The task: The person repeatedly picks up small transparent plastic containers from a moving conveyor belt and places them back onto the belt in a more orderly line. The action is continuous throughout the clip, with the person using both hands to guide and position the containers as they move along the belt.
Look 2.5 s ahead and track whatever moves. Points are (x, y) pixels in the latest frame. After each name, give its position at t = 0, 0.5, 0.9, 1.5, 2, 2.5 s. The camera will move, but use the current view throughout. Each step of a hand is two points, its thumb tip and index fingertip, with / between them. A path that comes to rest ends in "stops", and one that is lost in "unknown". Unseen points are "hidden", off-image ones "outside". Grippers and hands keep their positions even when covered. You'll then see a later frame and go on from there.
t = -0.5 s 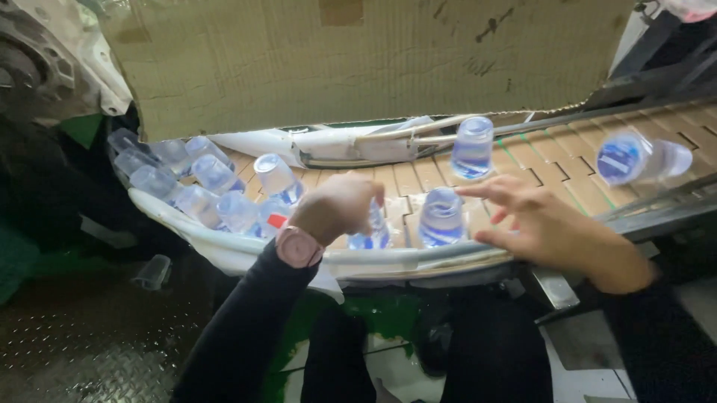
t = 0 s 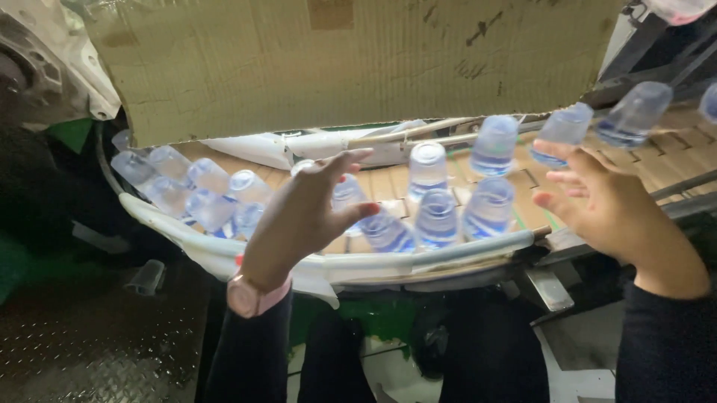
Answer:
clear plastic cup with blue lid: (387, 232) (451, 213) (682, 130) hidden hidden hidden
clear plastic cup with blue lid: hidden (386, 231) (512, 202) (693, 109) hidden hidden
clear plastic cup with blue lid: hidden (178, 213) (298, 224) (415, 213) (347, 197) (347, 197)
clear plastic cup with blue lid: hidden (211, 227) (211, 227) (459, 208) (557, 138) hidden
clear plastic cup with blue lid: hidden hidden hidden hidden (133, 173) (229, 191)
left hand: (380, 213)/(369, 153) (334, 246)/(317, 192) (357, 256)/(362, 226) (397, 225)/(413, 191) (319, 173)/(309, 140) (267, 183)/(273, 187)
right hand: (538, 203)/(535, 148) (452, 222)/(437, 171) (500, 218)/(522, 180) (463, 208)/(471, 179) (477, 188)/(477, 175) (482, 195)/(503, 152)

